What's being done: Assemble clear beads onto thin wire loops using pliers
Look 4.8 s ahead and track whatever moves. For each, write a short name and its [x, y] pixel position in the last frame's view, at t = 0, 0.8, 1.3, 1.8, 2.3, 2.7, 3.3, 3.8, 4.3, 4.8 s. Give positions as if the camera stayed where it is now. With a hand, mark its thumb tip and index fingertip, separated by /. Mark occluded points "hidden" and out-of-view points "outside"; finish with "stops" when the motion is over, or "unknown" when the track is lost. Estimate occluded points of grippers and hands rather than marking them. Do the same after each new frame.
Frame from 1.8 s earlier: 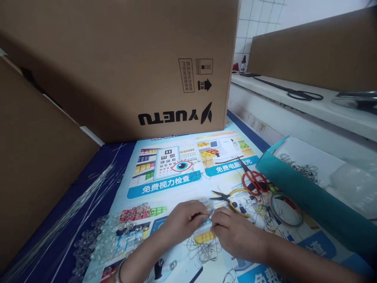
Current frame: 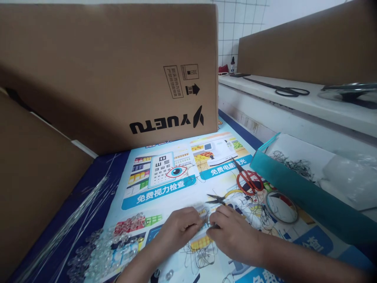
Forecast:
left hand: [201, 221]/[200, 232] [199, 220]/[201, 227] [201, 220]/[202, 227] [200, 220]/[202, 225] [200, 219]/[203, 225] [199, 218]/[203, 221] [199, 217]/[201, 224] [195, 220]/[198, 223] stops

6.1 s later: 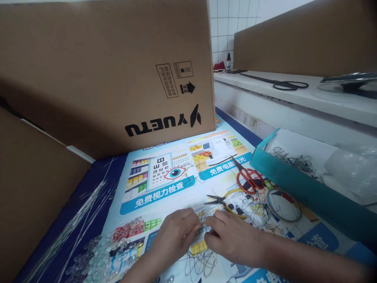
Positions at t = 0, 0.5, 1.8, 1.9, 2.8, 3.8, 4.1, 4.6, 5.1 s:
yellow-handled pliers: [224, 200] [224, 200] [224, 201] [224, 200] [223, 198] [219, 220] [217, 222] stops
thin wire loop with clear bead: [203, 225] [204, 224] [198, 217] [198, 216] [200, 217] [200, 220] stops
left hand: [199, 223]/[198, 230] [199, 221]/[197, 229] [195, 218]/[196, 221] [195, 218]/[196, 221] [197, 219]/[198, 223] [198, 219]/[198, 224] [198, 220]/[198, 224] [197, 219]/[198, 223] [196, 220]/[200, 226]
right hand: [214, 236]/[215, 240] [215, 236]/[214, 236] [229, 205]/[226, 195] [231, 208]/[226, 196] [226, 206]/[226, 200] [224, 233]/[223, 221] [223, 233]/[222, 224] stops

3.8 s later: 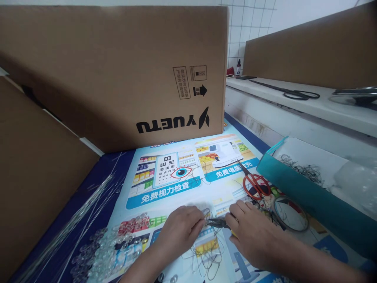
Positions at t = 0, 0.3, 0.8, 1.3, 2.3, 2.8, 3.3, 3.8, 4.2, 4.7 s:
left hand: [204, 220]/[204, 225] [204, 221]/[203, 225] [204, 221]/[203, 225] [203, 222]/[205, 228] [201, 223]/[206, 230] [200, 222]/[207, 228] [201, 224]/[208, 231] [200, 223]/[207, 226] [201, 223]/[208, 225] [203, 229]/[203, 229]

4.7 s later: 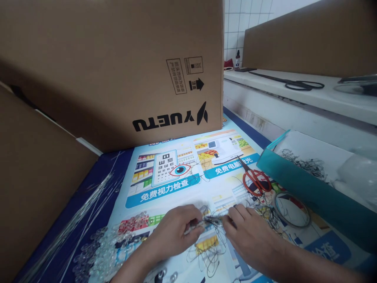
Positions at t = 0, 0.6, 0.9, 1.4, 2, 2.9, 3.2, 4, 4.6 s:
left hand: [202, 227]/[202, 227] [204, 215]/[197, 228] [203, 215]/[198, 227] stops

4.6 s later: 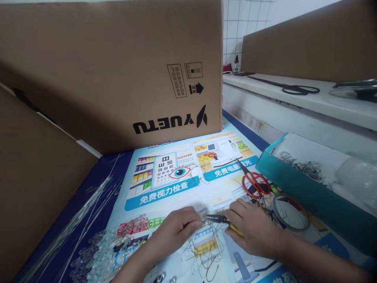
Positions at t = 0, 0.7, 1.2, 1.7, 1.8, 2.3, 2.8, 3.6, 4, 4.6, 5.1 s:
yellow-handled pliers: [226, 220] [224, 223] [229, 210] [224, 212] [225, 223] stops
thin wire loop with clear bead: [202, 219] [199, 216] [198, 215] [199, 214] [199, 213] [187, 211] hidden hidden hidden hidden hidden
clear bead: hidden hidden hidden hidden hidden hidden [180, 235] [186, 241] [186, 239] [183, 229] [178, 228]
left hand: [202, 220]/[198, 232] [196, 217]/[192, 228] [197, 218]/[194, 229] [198, 219]/[197, 224] [197, 219]/[198, 221] [183, 208]/[186, 213] [174, 237]/[183, 233] [185, 248]/[188, 239] [185, 246]/[188, 238] [181, 234]/[183, 236] [175, 231]/[179, 234]
right hand: [228, 229]/[227, 220] [230, 236]/[227, 219] [234, 223]/[230, 204] [236, 230]/[222, 207] [234, 227]/[219, 210] [226, 226]/[218, 226] [218, 221]/[212, 222] [222, 234]/[214, 232] [220, 273]/[206, 259] [221, 266]/[211, 266] outside

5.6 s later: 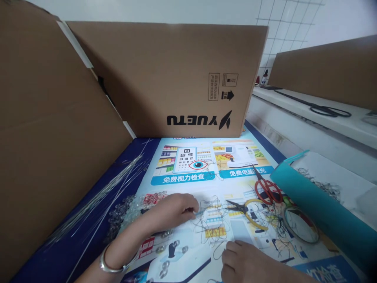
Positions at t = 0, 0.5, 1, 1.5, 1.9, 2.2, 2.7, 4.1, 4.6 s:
clear bead: [196, 211] [196, 210] [199, 208] [198, 210] [198, 210] [197, 212] [202, 219] [209, 224] [208, 225]
thin wire hook: hidden hidden hidden hidden hidden hidden [220, 231] [214, 226] [213, 226]
left hand: [195, 214]/[196, 216] [195, 214]/[195, 216] [196, 210]/[199, 212] [196, 212]/[198, 215] [196, 213]/[197, 215] [195, 214]/[196, 217] [203, 221]/[207, 223] [206, 222]/[208, 229] [205, 222]/[208, 226]
right hand: [227, 281]/[231, 278] [228, 274]/[228, 275] [224, 273]/[231, 278] [225, 276]/outside [226, 277]/[228, 280] [228, 275]/[232, 279] [232, 237]/[225, 236] [220, 229]/[214, 224] [221, 231]/[213, 223]

